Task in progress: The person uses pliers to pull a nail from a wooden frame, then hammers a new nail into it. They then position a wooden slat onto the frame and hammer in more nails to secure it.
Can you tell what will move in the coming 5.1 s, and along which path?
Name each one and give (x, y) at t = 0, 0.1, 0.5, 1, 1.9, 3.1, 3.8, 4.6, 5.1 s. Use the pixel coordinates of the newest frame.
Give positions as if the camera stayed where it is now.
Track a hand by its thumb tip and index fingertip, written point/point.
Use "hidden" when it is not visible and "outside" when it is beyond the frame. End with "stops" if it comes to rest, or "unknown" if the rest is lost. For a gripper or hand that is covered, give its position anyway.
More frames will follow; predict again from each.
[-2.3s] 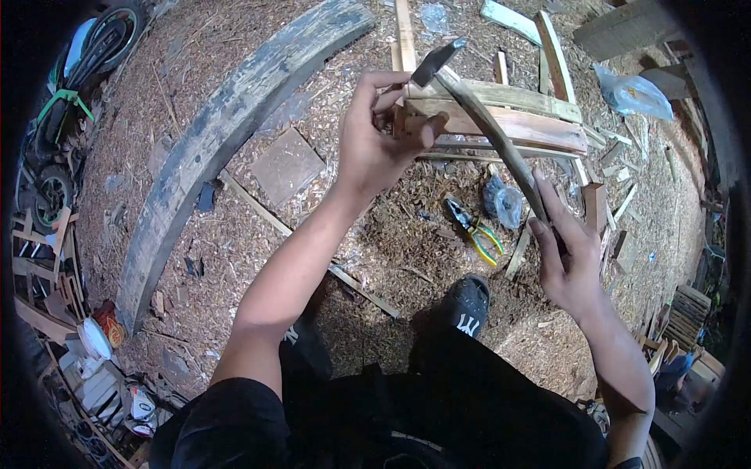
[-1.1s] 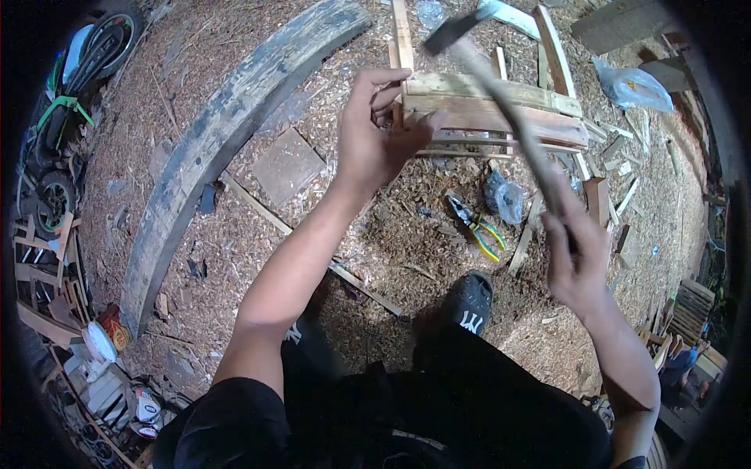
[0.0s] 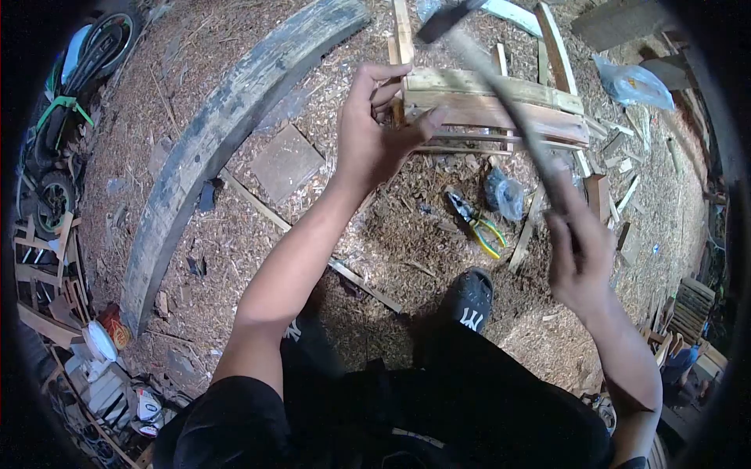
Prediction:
hammer with long wooden handle: (510, 108) (560, 105) (504, 114) (489, 120) (501, 122) (637, 124) (685, 154) (674, 149) (674, 158)
wooden chair frame: (483, 96) (482, 96) (483, 94) (485, 94) (483, 93) (495, 94) (520, 122) (510, 124) (509, 122)
left hand: (441, 107)/(405, 72) (440, 112)/(405, 76) (443, 114)/(396, 66) (430, 107)/(384, 69) (440, 113)/(379, 70) (423, 68)/(402, 63) (447, 77)/(446, 63) (438, 76)/(428, 60) (439, 76)/(423, 63)
right hand: (558, 216)/(554, 164) (566, 212)/(571, 161) (557, 213)/(552, 158) (549, 213)/(539, 161) (553, 214)/(548, 154) (613, 195)/(618, 170) (602, 146)/(602, 152) (594, 127)/(582, 132) (590, 128)/(577, 145)

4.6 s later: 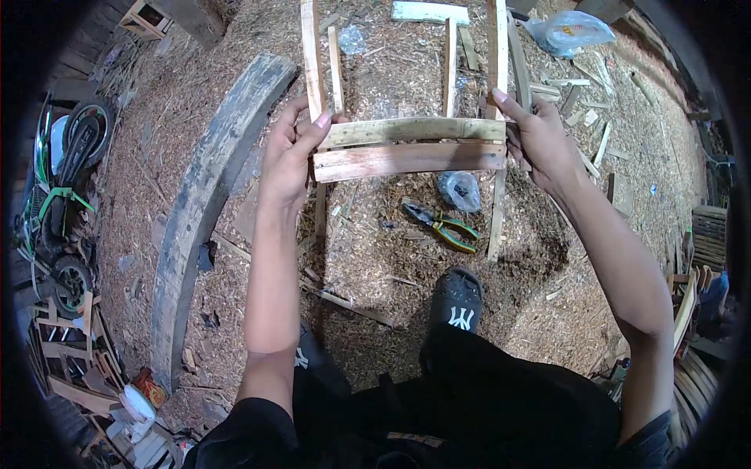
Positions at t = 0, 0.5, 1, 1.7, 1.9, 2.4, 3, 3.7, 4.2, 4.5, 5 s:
hammer with long wooden handle: (519, 64) (523, 75) (513, 67) (519, 111) (514, 118) (534, 88) stops
wooden chair frame: (408, 127) (408, 124) (405, 130) (400, 136) (400, 137) (396, 143) (391, 130) (386, 110) (385, 117) (385, 117) (354, 115)
left hand: (327, 113)/(323, 101) (329, 112)/(324, 104) (325, 117)/(325, 109) (314, 123)/(323, 121) (313, 126)/(320, 121) (308, 126)/(315, 122) (298, 115)/(305, 103) (376, 193)/(345, 153) (376, 183)/(346, 160) (361, 177)/(335, 148) (286, 139)/(273, 126)
right hand: (497, 92)/(494, 101) (493, 95)/(492, 117) (494, 91)/(492, 117) (519, 134)/(520, 145) (487, 112)/(494, 105) (445, 91)/(451, 98) (463, 80)/(464, 82) (465, 118)/(469, 114) (461, 153)/(458, 147) (463, 80)/(467, 59) (438, 46)/(431, 30)

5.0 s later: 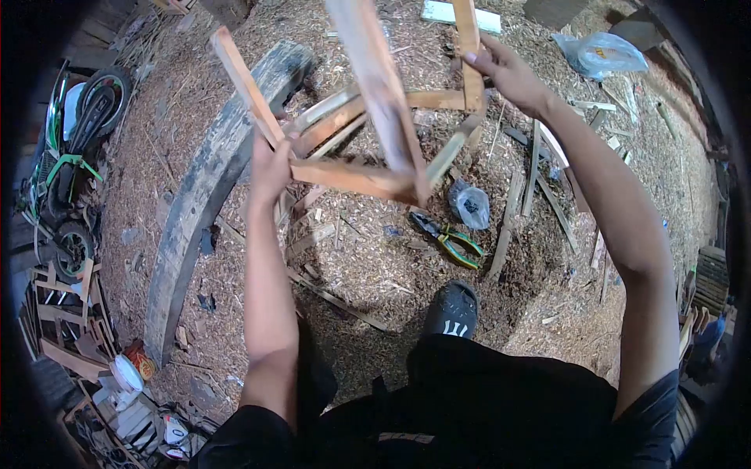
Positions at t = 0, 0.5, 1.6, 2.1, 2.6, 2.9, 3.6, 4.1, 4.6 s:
wooden chair frame: (370, 117) (360, 93) (422, 115) (428, 111) (423, 112) (421, 114) (424, 120) (427, 112) (459, 88)
left hand: (297, 135)/(285, 119) (231, 82)/(270, 81) (323, 80)/(339, 80) (314, 72)/(331, 73) (308, 80)/(324, 77) (308, 85)/(324, 82) (289, 92)/(314, 91) (281, 95)/(314, 87) (324, 113)/(336, 102)
right hand: (466, 55)/(460, 36) (450, 30)/(443, 47) (514, 69)/(493, 94) (516, 72)/(494, 83) (519, 83)/(495, 72) (518, 85)/(498, 75) (516, 140)/(480, 96) (512, 138)/(477, 87) (512, 115)/(459, 60)

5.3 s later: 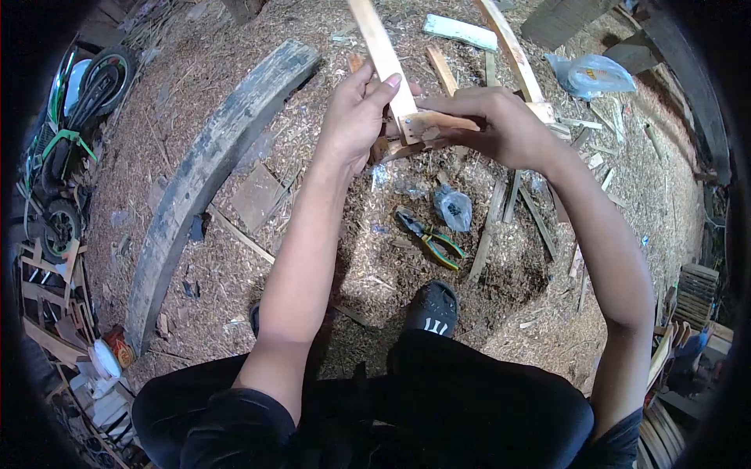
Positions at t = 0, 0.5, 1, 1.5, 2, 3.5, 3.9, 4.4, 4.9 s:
wooden chair frame: (446, 106) (447, 106) (444, 107) (444, 108) (439, 101) (444, 101) (447, 96) (443, 92) (438, 85)
left hand: (400, 78)/(404, 71) (400, 77)/(405, 76) (404, 100)/(397, 77) (405, 106)/(400, 80) (400, 95)/(385, 67) (359, 66)/(357, 60) (388, 71)/(365, 56) (389, 83)/(369, 58) (391, 80)/(375, 59)
right hand: (444, 139)/(418, 106) (434, 138)/(414, 107) (442, 135)/(416, 107) (435, 131)/(410, 101) (486, 108)/(482, 75) (467, 226)/(463, 216) (465, 214)/(464, 205) (474, 195)/(478, 192) (409, 78)/(411, 72)

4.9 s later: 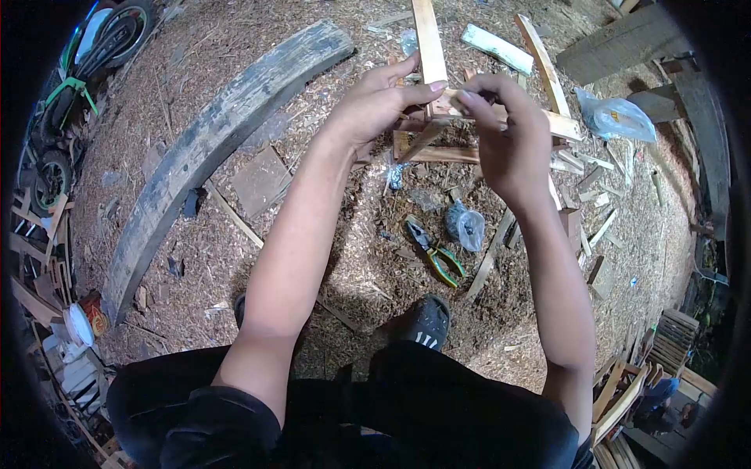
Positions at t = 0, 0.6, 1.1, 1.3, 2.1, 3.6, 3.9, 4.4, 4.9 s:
hammer with long wooden handle: hidden hidden hidden hidden hidden (530, 196) (531, 191) (538, 203) (561, 155)
wooden chair frame: (487, 106) (480, 105) (480, 108) (480, 109) (484, 112) (489, 130) (493, 129) (499, 119) (491, 110)
small metal nail: (458, 95) (440, 95) (435, 103) (435, 104) (446, 103) (424, 94) (424, 93) (434, 93) (443, 93)
right hand: (469, 94)/(472, 88) (450, 96)/(454, 95) (446, 109)/(447, 102) (447, 111)/(450, 102) (532, 141)/(532, 121) (505, 255)/(507, 250) (524, 220)/(528, 222) (532, 229)/(525, 225) (583, 240)/(593, 202)

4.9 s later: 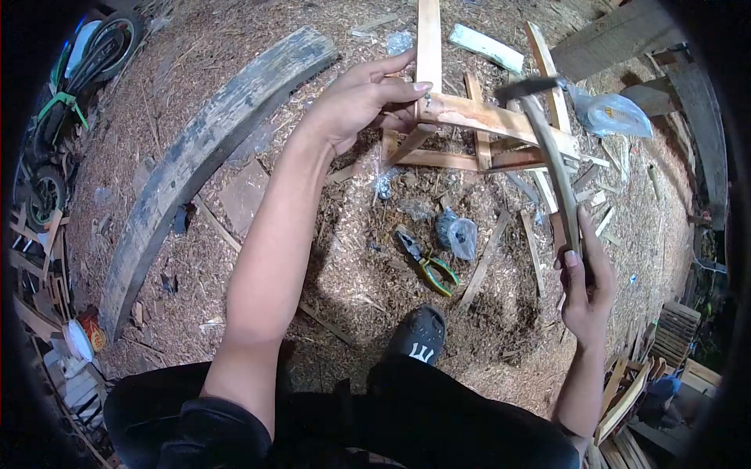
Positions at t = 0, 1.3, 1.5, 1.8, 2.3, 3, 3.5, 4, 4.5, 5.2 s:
hammer with long wooden handle: (555, 158) (521, 148) (578, 120) (601, 118) (516, 150) (580, 139) (500, 157) (498, 171) (539, 160) (529, 170)
left hand: (426, 86)/(410, 58) (430, 94)/(417, 57) (428, 93)/(410, 57) (433, 93)/(412, 59) (430, 98)/(417, 58) (427, 100)/(414, 61) (425, 95)/(417, 60) (428, 98)/(416, 61) (441, 91)/(429, 74) (429, 90)/(424, 80)
right hand: (580, 249)/(590, 209) (569, 238)/(559, 189) (594, 235)/(599, 178) (596, 236)/(605, 185) (561, 252)/(554, 202) (583, 252)/(593, 203) (556, 256)/(545, 206) (552, 252)/(543, 205) (560, 250)/(562, 205) (557, 249)/(556, 205)

